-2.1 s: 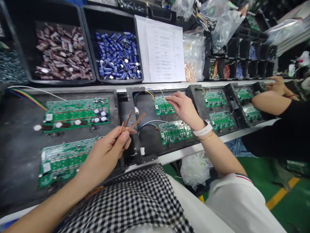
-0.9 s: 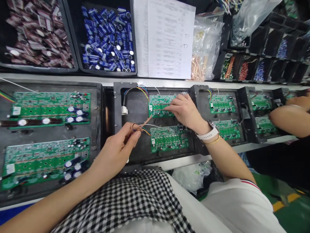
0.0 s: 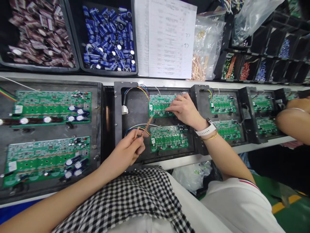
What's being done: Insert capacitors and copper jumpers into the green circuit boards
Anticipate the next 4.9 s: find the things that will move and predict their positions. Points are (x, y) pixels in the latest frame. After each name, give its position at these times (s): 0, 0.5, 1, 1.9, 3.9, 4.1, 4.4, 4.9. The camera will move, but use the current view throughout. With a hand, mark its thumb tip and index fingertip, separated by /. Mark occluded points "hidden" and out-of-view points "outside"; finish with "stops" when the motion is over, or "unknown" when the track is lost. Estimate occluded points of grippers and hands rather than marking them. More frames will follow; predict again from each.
copper jumper strip: (164, 110) (140, 111) stops
copper jumper strip: (147, 126) (163, 146) (155, 138) (157, 137) hidden hidden hidden hidden
left hand: (144, 137)/(147, 137) (152, 146)/(152, 147) (144, 149)/(148, 146) (145, 150)/(148, 143) (135, 177)/(140, 174) (125, 187)/(128, 182) (61, 114)/(73, 107) (122, 43)/(113, 26)
right hand: (170, 108)/(164, 112) (167, 137)/(165, 138) (170, 137)/(162, 134) (168, 138)/(159, 136) unknown

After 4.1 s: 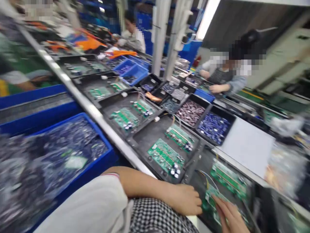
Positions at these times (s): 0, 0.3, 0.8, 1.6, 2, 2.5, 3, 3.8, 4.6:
handful of blue capacitors: hidden hidden hidden hidden hidden (218, 122) (215, 122) (216, 181) (218, 189)
left hand: (197, 213)/(193, 213) (201, 143)/(200, 142) (223, 129)/(219, 121) (219, 127)/(219, 123) (229, 120)/(229, 121) (226, 120)/(226, 121) (218, 120)/(224, 122) (224, 176)/(228, 182) (228, 186)/(235, 194)

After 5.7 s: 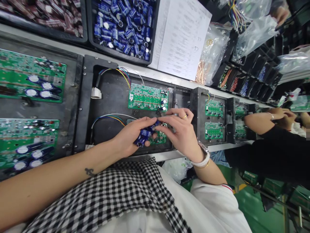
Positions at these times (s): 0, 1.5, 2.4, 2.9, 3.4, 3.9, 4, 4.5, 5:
handful of blue capacitors: (145, 135) (144, 134) (140, 148) (140, 145) (145, 161) (147, 162) (147, 162) (148, 167) (148, 165)
left hand: (156, 119)/(155, 123) (151, 117)/(157, 125) (155, 132)/(160, 135) (151, 132)/(154, 133) (156, 148)/(159, 150) (156, 149)/(158, 153) (156, 147)/(158, 153) (161, 157)/(164, 160) (160, 152)/(162, 158)
right hand: (162, 122)/(160, 116) (170, 106)/(167, 103) (174, 109)/(172, 109) (170, 110)/(168, 111) (167, 139)/(163, 135) (164, 140)/(158, 135) (164, 143)/(158, 135) (167, 144)/(162, 141) (164, 149)/(161, 141)

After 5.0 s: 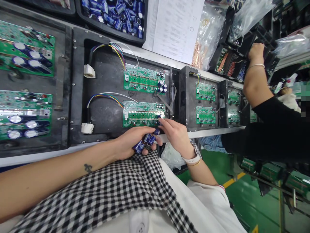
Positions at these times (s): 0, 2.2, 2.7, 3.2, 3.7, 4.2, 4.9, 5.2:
handful of brown capacitors: hidden hidden hidden hidden (88, 80) (118, 112) (123, 117) (120, 122)
right hand: (161, 129)/(158, 121) (174, 127)/(172, 122) (169, 126)/(168, 124) (164, 128)/(161, 123) (141, 95)/(134, 92) (151, 86)/(147, 89) (138, 87)/(137, 87) (135, 84)/(138, 85)

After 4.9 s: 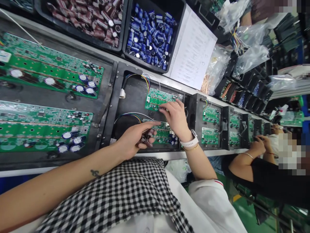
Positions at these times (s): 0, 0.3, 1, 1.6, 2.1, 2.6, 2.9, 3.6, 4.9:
handful of brown capacitors: (147, 137) (145, 141) (142, 134) (138, 135) (136, 135) (148, 162) (152, 171) (148, 163) (138, 172)
left hand: (155, 126)/(160, 125) (154, 130)/(160, 124) (148, 120)/(150, 128) (144, 123)/(151, 122) (143, 118)/(149, 126) (156, 144)/(159, 151) (159, 160)/(160, 167) (155, 153)/(157, 155) (145, 154)/(146, 167)
right hand: (160, 110)/(158, 109) (156, 107)/(158, 107) (149, 126)/(146, 116) (150, 106)/(148, 105) (147, 107)/(145, 107) (163, 143)/(160, 138) (165, 143)/(162, 140) (165, 147)/(159, 141) (156, 146)/(151, 142)

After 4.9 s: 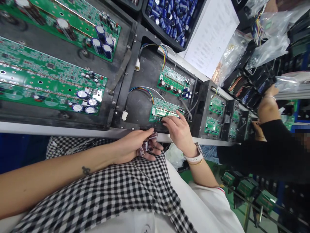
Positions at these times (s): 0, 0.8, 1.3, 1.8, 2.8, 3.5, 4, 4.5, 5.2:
handful of brown capacitors: (148, 145) (144, 149) outside hidden hidden hidden hidden hidden hidden
black tray with two green circuit boards: (159, 93) (159, 93) (159, 93) (159, 93) (179, 105) outside outside outside hidden
left hand: (155, 130)/(157, 142) (159, 131)/(154, 144) outside unknown
right hand: (166, 125)/(161, 121) (158, 122)/(155, 119) (157, 122)/(152, 118) (160, 123)/(153, 117) (214, 120)/(211, 110) (106, 102)/(132, 67) (102, 103)/(126, 65) (114, 102)/(122, 56) unknown

